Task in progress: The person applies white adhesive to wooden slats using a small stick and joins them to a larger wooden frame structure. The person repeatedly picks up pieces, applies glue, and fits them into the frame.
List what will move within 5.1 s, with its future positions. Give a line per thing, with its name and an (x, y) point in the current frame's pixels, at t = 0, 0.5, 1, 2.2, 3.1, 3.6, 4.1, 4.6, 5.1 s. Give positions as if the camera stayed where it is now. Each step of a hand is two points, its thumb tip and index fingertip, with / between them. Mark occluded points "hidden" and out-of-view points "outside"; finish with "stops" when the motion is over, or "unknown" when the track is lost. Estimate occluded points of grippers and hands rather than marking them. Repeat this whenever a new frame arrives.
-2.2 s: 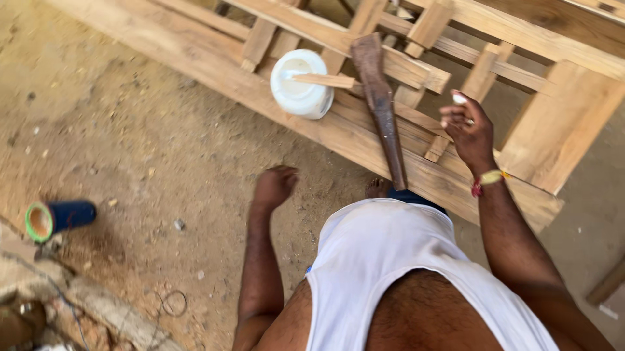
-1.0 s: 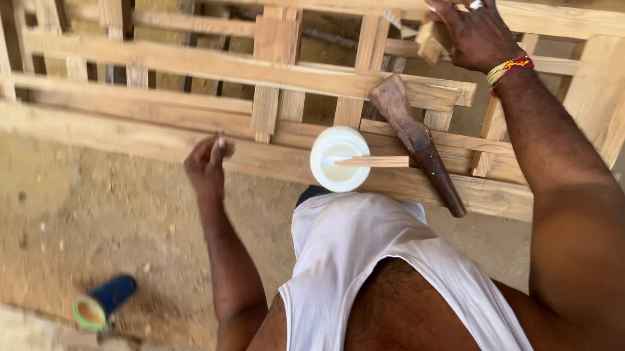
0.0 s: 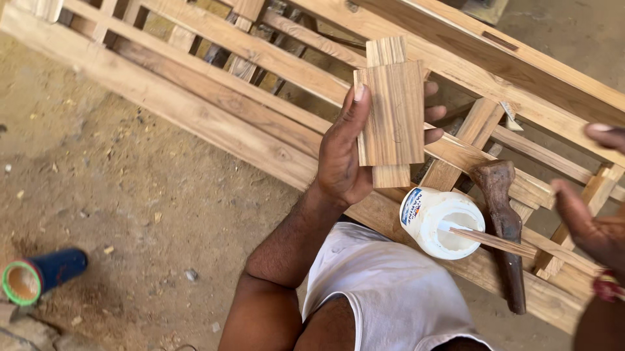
short wooden block with tenons: (390, 113) (296, 152) (375, 249) (392, 203) (486, 57) (470, 82) (483, 63) (391, 106) (358, 184)
long mortised wooden rail with end board: (490, 55) (490, 55) (490, 55) (490, 55) (580, 96) (545, 95) (488, 71) outside outside
left hand: (359, 93)/(406, 76) (322, 156)/(280, 119) (369, 236)/(383, 213) (391, 198)/(387, 175) (455, 73)/(474, 55) (457, 80)/(469, 71) (463, 80)/(478, 55) (396, 109)/(381, 70) (356, 177)/(348, 154)
right hand: (551, 182)/(581, 151) (448, 248)/(444, 200) (433, 239)/(389, 221) (552, 170)/(546, 143) outside outside outside (558, 201)/(564, 184) outside

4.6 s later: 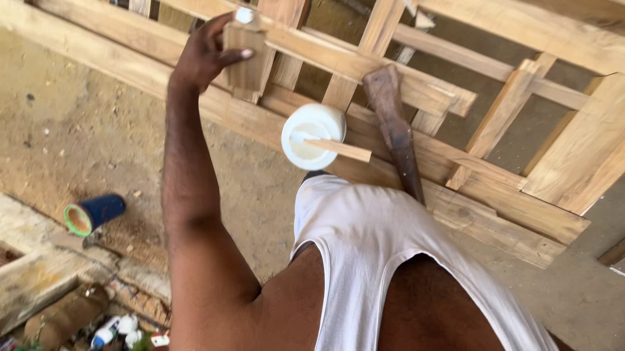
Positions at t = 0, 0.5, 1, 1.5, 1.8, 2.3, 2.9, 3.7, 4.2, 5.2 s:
short wooden block with tenons: (244, 55) (251, 136) (256, 130) (243, 122) (248, 132) (240, 134) (237, 133) (235, 136) (243, 141) (240, 154)
flat wooden glue stick: (335, 147) (335, 147) (335, 147) (335, 147) (335, 147) (316, 145) (333, 164) (349, 168) (357, 180) (305, 147)
long mortised wooden rail with end board: (586, 12) outside outside (284, 132) stops
left hand: (251, 57)/(239, 18) (253, 129)/(247, 108) (258, 125)/(250, 103) (246, 118)/(241, 114) (249, 128)/(247, 117) (232, 131)/(245, 118) (246, 143)/(237, 110) (244, 146)/(233, 110) (250, 153)/(246, 121) (246, 176)/(242, 129)
right hand: (444, 133)/(441, 114) (582, 170)/(599, 153) (605, 165)/outside (446, 155)/(456, 146) (308, 174)/(311, 152) (301, 152)/(301, 148) (338, 182)/(341, 179) (370, 183)/(373, 182) (380, 187)/(381, 188) (312, 169)/(313, 157)

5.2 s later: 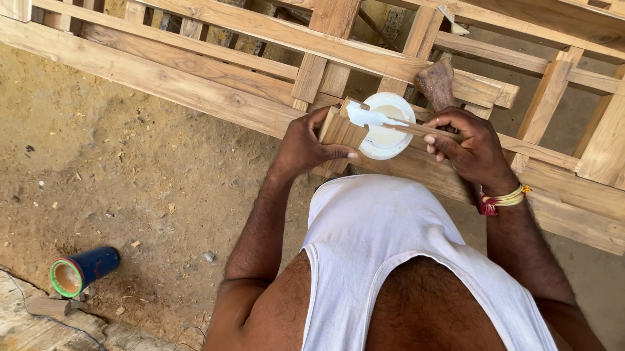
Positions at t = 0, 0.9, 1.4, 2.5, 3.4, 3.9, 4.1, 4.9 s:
short wooden block with tenons: (342, 135) (344, 131) (341, 130) (343, 127) (337, 121) (342, 118) (343, 119) (353, 105)
flat wooden glue stick: (402, 126) (377, 125) (412, 100) (387, 83) (418, 114) (407, 130) (403, 122) (446, 118)
left hand: (354, 155)/(339, 109) (359, 152)/(341, 110) (358, 147)/(341, 111) (355, 147)/(336, 111) (350, 148)/(338, 104) (356, 129)/(344, 69) (355, 132)/(350, 71) (340, 104)/(355, 79)
right hand: (428, 141)/(426, 130) (406, 140)/(398, 128) (446, 121)/(441, 108) (428, 105)/(407, 100) (476, 120)/(464, 112) (442, 140)/(438, 138) (448, 139)/(439, 136) (498, 141)/(487, 134)

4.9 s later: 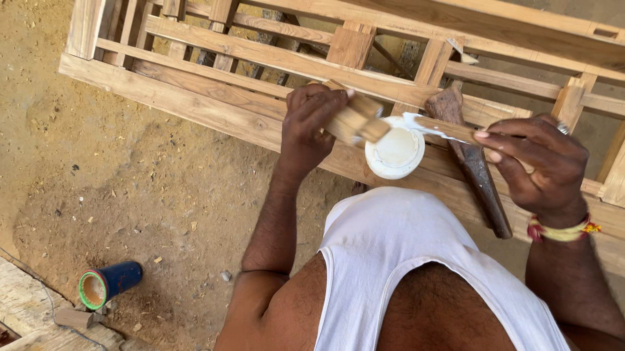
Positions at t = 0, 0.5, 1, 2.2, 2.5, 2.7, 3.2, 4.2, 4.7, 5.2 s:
short wooden block with tenons: (352, 117) (358, 104) (362, 107) (359, 90) (361, 84) (363, 88) (369, 93) (380, 97) (357, 68) (388, 76)
flat wooden glue stick: (445, 130) (440, 116) (436, 129) (440, 131) (422, 137) (430, 124) (422, 125) (489, 105) (466, 123) (415, 130)
left hand: (342, 117)/(351, 92) (347, 103)/(359, 96) (352, 107)/(363, 101) (344, 92)/(357, 83) (352, 87)/(355, 81) (355, 94)/(356, 79) (363, 109)/(364, 80) (383, 119)/(373, 95) (345, 73)/(353, 60) (367, 80)/(382, 80)
right hand: (490, 145)/(478, 138) (467, 147)/(460, 129) (471, 155)/(464, 135) (458, 184)/(458, 142) (435, 184)/(441, 142) (442, 171)/(448, 132) (435, 161)/(435, 135) (513, 145)/(509, 121) (484, 156)/(486, 129) (441, 143)/(440, 137)

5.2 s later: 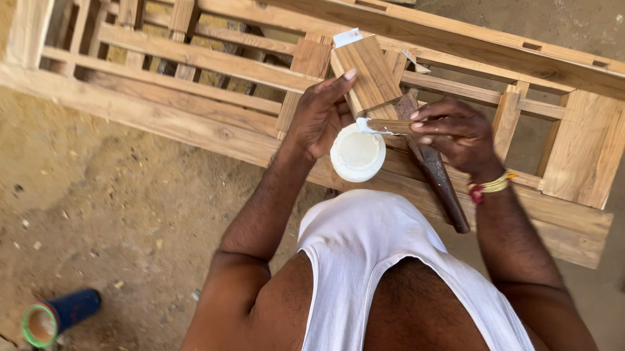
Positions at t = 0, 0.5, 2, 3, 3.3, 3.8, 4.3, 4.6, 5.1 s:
short wooden block with tenons: (366, 75) (369, 83) (369, 81) (302, 54) (320, 52) (316, 53) (318, 62) (309, 96) (295, 103)
flat wooden glue stick: (393, 127) (408, 117) (407, 95) (406, 111) (377, 101) (395, 98) (430, 109) (383, 130) (361, 147)
left hand: (347, 78)/(360, 80) (354, 82)/(364, 91) (349, 77)/(365, 79) (304, 81)/(309, 60) (311, 84)/(326, 64) (314, 84)/(321, 66) (310, 91)/(327, 61) (306, 123)/(334, 71) (304, 102)/(325, 82)
right hand: (417, 139)/(416, 133) (441, 127)/(434, 115) (433, 96)/(426, 103) (411, 134)/(424, 109) (388, 129)/(392, 108) (414, 129)/(416, 110) (439, 138)/(446, 118) (414, 166)/(401, 136) (400, 175)/(391, 154)

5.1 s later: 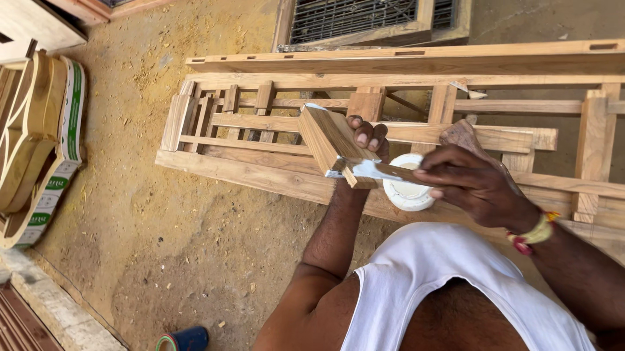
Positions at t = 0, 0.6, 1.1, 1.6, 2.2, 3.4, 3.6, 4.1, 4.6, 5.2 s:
short wooden block with tenons: (334, 143) (340, 142) (344, 146) (339, 142) (371, 128) (414, 107) (474, 129) (583, 57) (562, 46) (556, 58)
flat wooden glue stick: (393, 173) (399, 203) (396, 166) (408, 145) (408, 138) (603, 81) outside outside (607, 38) (601, 54)
left hand: (341, 142)/(357, 124) (340, 132)/(361, 126) (347, 147)/(368, 129) (340, 159)/(358, 123) (353, 153)/(383, 124) (404, 121)/(408, 117) (454, 127)/(462, 129) (471, 159)/(476, 179) (267, 213)/(277, 209) (342, 291)/(342, 290)
right hand: (433, 196)/(420, 177) (430, 203)/(414, 189) (414, 178)/(412, 170) (427, 163)/(421, 161) (444, 132)/(436, 140) (570, 111)/(601, 79) (528, 144)/(581, 93) (589, 70)/outside (564, 57)/(612, 12) (564, 67)/(598, 40)

